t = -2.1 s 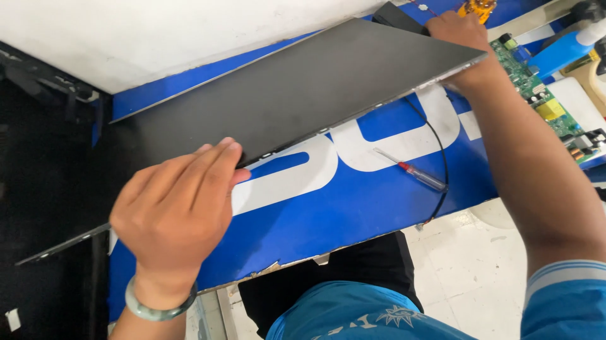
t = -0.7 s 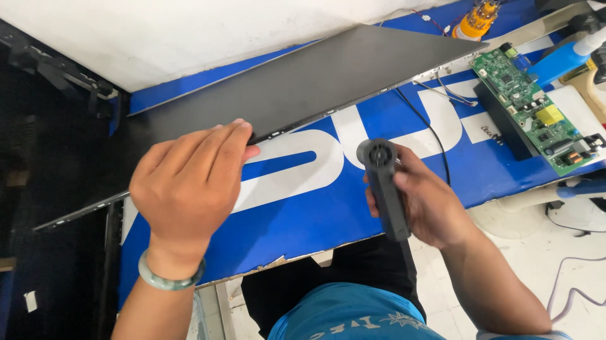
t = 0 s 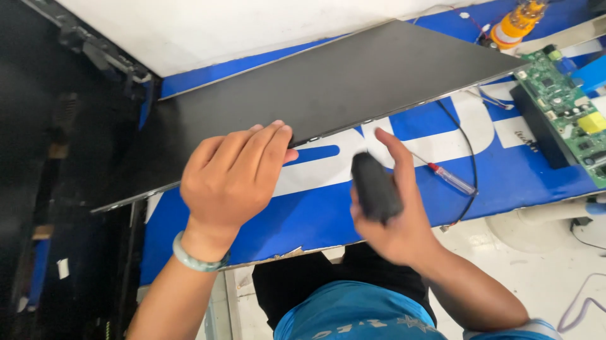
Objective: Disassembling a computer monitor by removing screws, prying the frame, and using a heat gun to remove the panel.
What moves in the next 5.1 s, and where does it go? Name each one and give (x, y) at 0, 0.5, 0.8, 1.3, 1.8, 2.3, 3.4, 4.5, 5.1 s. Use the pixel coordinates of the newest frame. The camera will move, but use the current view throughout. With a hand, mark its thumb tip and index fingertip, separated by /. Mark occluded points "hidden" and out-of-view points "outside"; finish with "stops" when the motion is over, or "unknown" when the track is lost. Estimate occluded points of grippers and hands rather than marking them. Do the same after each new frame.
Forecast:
dark flat monitor panel: (317, 93) (316, 91) (316, 90) (312, 89) (310, 96) (310, 99) (309, 100) (295, 111) (300, 108)
black handheld heat gun: (377, 189) (459, 184) (418, 216) (404, 202) (397, 210) (397, 216) (401, 233) (412, 224) (436, 183)
screwdriver with clear and red handle: (443, 174) (434, 170) (371, 189) (359, 173) (352, 181) (354, 186) (352, 193) (348, 201) (359, 203)
left hand: (303, 150)/(285, 130) (300, 149)/(284, 131) (302, 145)/(284, 127) (303, 141)/(284, 123) (304, 146)/(287, 128) (305, 153)/(290, 135) (303, 152)/(289, 136) (301, 164)/(290, 145) (306, 161)/(292, 141)
right hand: (349, 210)/(382, 136) (464, 198)/(467, 152) (382, 209)/(423, 169) (365, 193)/(416, 159) (357, 200)/(407, 168) (358, 207)/(408, 177) (357, 226)/(406, 180) (361, 240)/(404, 154) (472, 154)/(411, 152)

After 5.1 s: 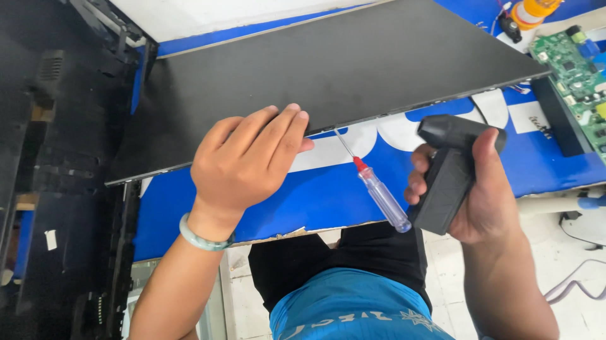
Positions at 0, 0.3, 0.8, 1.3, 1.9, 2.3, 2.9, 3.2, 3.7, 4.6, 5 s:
black handheld heat gun: (453, 165) (458, 177) (481, 187) (456, 167) (458, 173) (459, 187) (474, 178) (488, 177) (479, 183) (403, 177) (450, 172)
right hand: (495, 134)/(426, 132) (525, 133)/(433, 180) (539, 135)/(458, 203) (529, 134)/(426, 150) (500, 176)/(463, 144) (486, 203)/(475, 162) (505, 190)/(445, 166) (512, 193)/(457, 167) (491, 220)/(479, 176) (453, 197)/(410, 142) (488, 192)/(450, 137)

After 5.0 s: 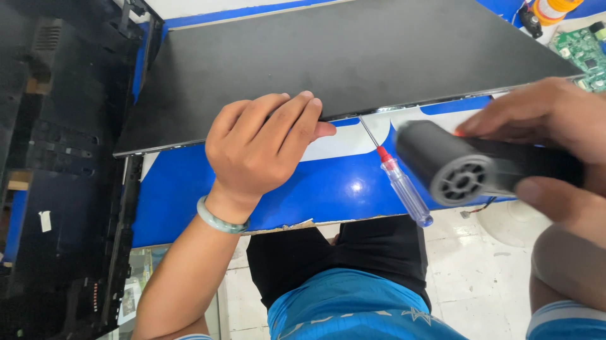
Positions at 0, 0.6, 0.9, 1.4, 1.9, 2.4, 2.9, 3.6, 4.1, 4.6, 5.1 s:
dark flat monitor panel: (333, 59) (335, 59) (338, 58) (337, 58) (344, 59) (356, 49) (347, 55) (341, 53) (342, 48) (328, 51) (309, 55)
black handheld heat gun: (473, 164) (430, 196) (467, 167) (497, 148) (505, 155) (478, 163) (420, 143) (445, 119) (451, 107) (357, 139) (308, 147)
left hand: (338, 122)/(314, 102) (334, 121)/(315, 105) (336, 122)/(315, 106) (335, 124)/(315, 106) (334, 123)/(313, 106) (338, 113)/(320, 100) (331, 118)/(311, 107) (156, 116)/(69, 82) (242, 118)/(266, 117) (247, 124)/(267, 109) (250, 123)/(269, 120)
right hand: (516, 185)/(475, 127) (447, 237)/(438, 170) (487, 197)/(475, 138) (499, 184)/(494, 115) (506, 189)/(510, 123) (484, 187)/(482, 136) (423, 174)/(424, 131) (440, 154)/(460, 104) (442, 141)/(459, 90) (378, 159)/(353, 113) (329, 164)/(301, 121)

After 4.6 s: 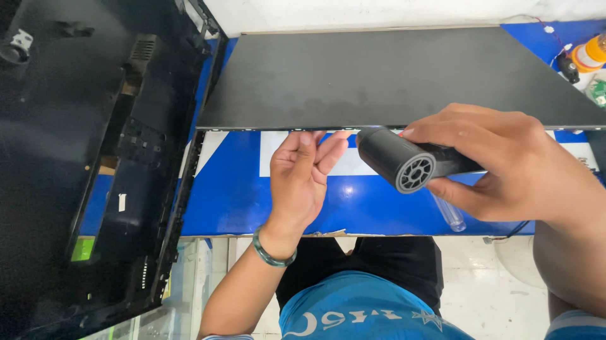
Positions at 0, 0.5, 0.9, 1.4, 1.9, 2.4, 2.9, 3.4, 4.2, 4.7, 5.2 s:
dark flat monitor panel: (388, 80) (371, 83) (373, 83) (370, 85) (373, 84) (376, 84) (384, 82) (385, 83) (395, 83) stops
black handheld heat gun: (412, 160) (368, 162) (324, 169) (294, 183) (379, 170) (397, 176) (431, 172) (397, 168) (527, 165) (517, 165) (499, 166)
left hand: (308, 136)/(326, 125) (310, 136)/(326, 134) (334, 149)/(328, 147) (319, 139)/(312, 157) (311, 137)/(327, 131) (313, 137)/(328, 127) (311, 137)/(326, 140) (311, 138)/(326, 137) (312, 138)/(327, 131) (312, 137)/(327, 131) (311, 138)/(326, 137)
right hand: (429, 179)/(412, 137) (383, 179)/(366, 140) (338, 189)/(323, 153) (315, 203)/(303, 173) (394, 193)/(383, 149) (418, 197)/(403, 155) (448, 197)/(437, 150) (412, 193)/(401, 147) (537, 175)/(524, 153) (526, 174)/(512, 158) (506, 176)/(496, 150)

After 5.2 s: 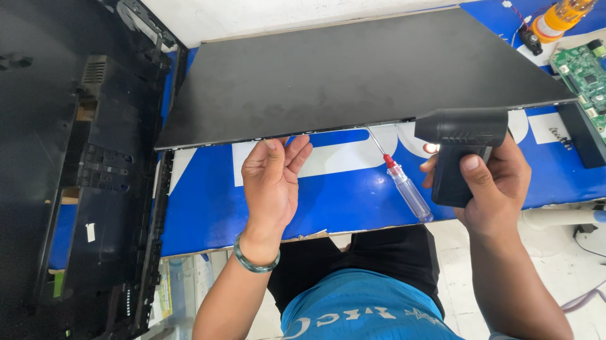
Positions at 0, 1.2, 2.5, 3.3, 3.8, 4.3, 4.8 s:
black handheld heat gun: (461, 148) (535, 158) (482, 180) (433, 170) (455, 175) (449, 180) (445, 179)
left hand: (274, 142)/(290, 139) (273, 143)/(286, 139) (268, 143)/(280, 128) (272, 143)/(287, 139) (272, 142)/(286, 135) stops
right hand: (468, 158)/(458, 133) (541, 167)/(534, 137) (444, 202)/(445, 176) (426, 175)/(401, 177) (480, 185)/(422, 177) (475, 188)/(419, 180) (468, 189)/(418, 180)

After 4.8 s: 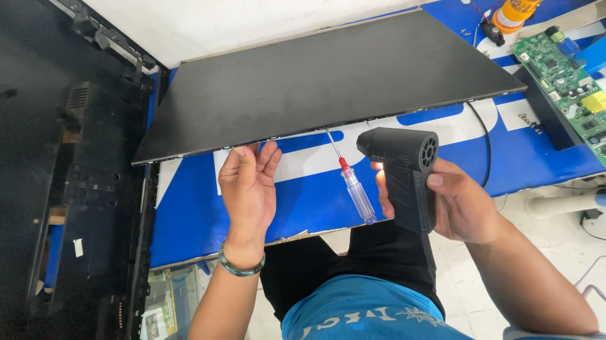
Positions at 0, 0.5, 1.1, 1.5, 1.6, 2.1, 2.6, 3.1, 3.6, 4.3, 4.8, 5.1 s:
dark flat monitor panel: (316, 81) (316, 83) (316, 83) (316, 84) (317, 84) (318, 83) (316, 84) (316, 85) (313, 86) (289, 75) (314, 66) (321, 77)
black handheld heat gun: (405, 170) (407, 168) (405, 169) (403, 151) (401, 145) (395, 165) (431, 185) (483, 180) (379, 153) (415, 144) (377, 126) (374, 147)
left hand: (245, 148)/(258, 140) (245, 149)/(257, 138) (244, 149)/(257, 138) (245, 151)/(257, 141) (245, 150)/(258, 142) (245, 150)/(258, 144) (244, 149)/(257, 141) (243, 149)/(256, 140) (244, 151)/(258, 143) (238, 132)/(261, 134) (234, 126)/(255, 121) (244, 150)/(261, 146)
right hand: (425, 176)/(382, 173) (426, 176)/(382, 165) (424, 175)/(378, 168) (419, 162)/(405, 163) (407, 164)/(407, 143) (412, 187)/(405, 148) (457, 212)/(436, 179) (510, 217)/(443, 163) (419, 176)/(385, 151) (443, 180)/(420, 119) (413, 145)/(393, 104) (412, 156)/(387, 133)

